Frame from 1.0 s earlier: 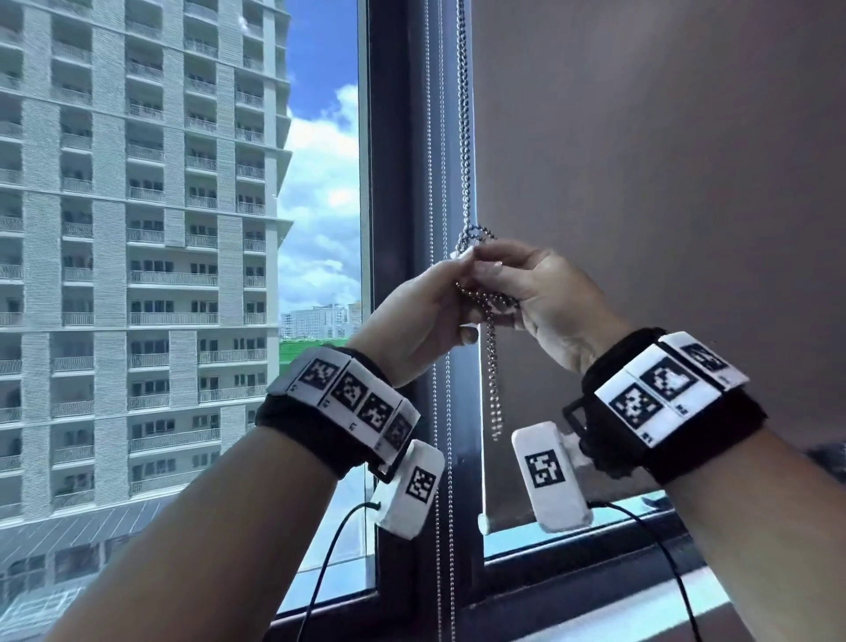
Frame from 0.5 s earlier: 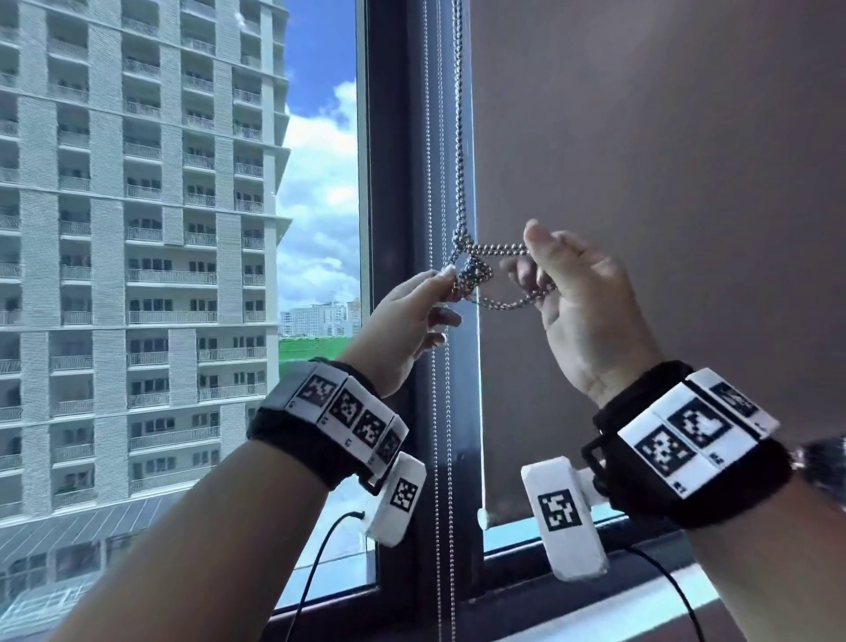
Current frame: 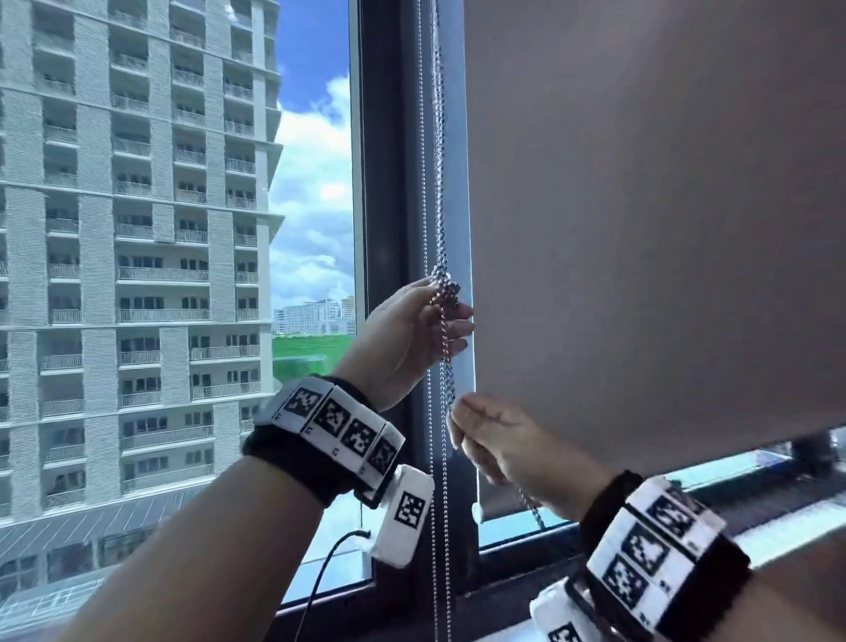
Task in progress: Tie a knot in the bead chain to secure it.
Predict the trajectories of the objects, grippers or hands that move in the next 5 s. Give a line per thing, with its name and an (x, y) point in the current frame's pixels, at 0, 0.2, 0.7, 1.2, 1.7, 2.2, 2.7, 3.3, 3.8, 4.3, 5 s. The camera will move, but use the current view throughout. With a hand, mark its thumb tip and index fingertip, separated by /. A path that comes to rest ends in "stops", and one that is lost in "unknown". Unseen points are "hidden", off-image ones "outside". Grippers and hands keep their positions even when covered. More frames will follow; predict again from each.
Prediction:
knotted metal bead chain: (446, 286) (451, 288) (445, 300) (467, 287) (488, 208) (496, 206) (469, 215) (467, 216) (472, 237) (483, 217) (481, 236)
left hand: (443, 287)/(459, 288) (444, 300)/(478, 302) (452, 317)/(479, 338) (432, 299)/(428, 301) (431, 261)/(468, 264) (496, 208)/(498, 226) (466, 217)/(485, 224) (456, 215)/(452, 234) (461, 228)/(468, 241) (458, 220)/(468, 235) (469, 237)/(483, 249)
right hand: (452, 406)/(460, 440) (451, 423)/(456, 456) (494, 333)/(442, 270) (452, 294)/(472, 296) (485, 201)/(492, 223) (509, 201)/(495, 204) (499, 219)/(475, 220) (454, 212)/(457, 208) (468, 193)/(456, 219) (491, 177)/(500, 203) (497, 239)/(505, 282)

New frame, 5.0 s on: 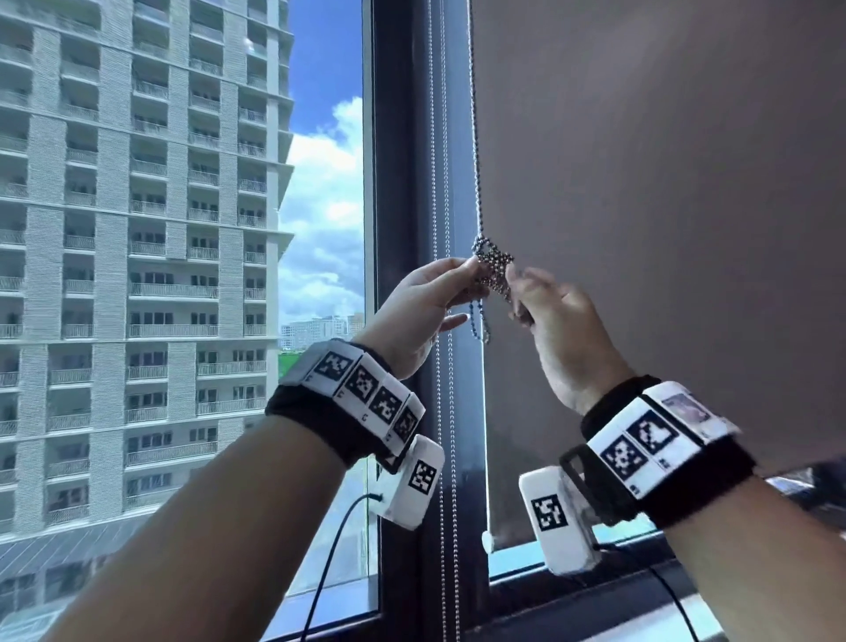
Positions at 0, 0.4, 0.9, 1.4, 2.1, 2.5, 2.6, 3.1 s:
knotted metal bead chain: (492, 263) (497, 248) (495, 271) (498, 266) (487, 267) (491, 277) (488, 276) (479, 277)
left hand: (480, 264)/(494, 276) (483, 258)/(495, 270) (488, 271)/(490, 280) (489, 269)/(482, 274) (471, 265)/(470, 238) (477, 279)/(482, 278) (491, 293)/(496, 298) (489, 303)/(504, 312)
right hand: (508, 267)/(516, 309) (548, 231)/(534, 262) (517, 254)/(522, 287) (530, 244)/(521, 266) (512, 263)/(513, 286) (489, 320)/(490, 353) (485, 337)/(481, 364) (476, 342)/(466, 359)

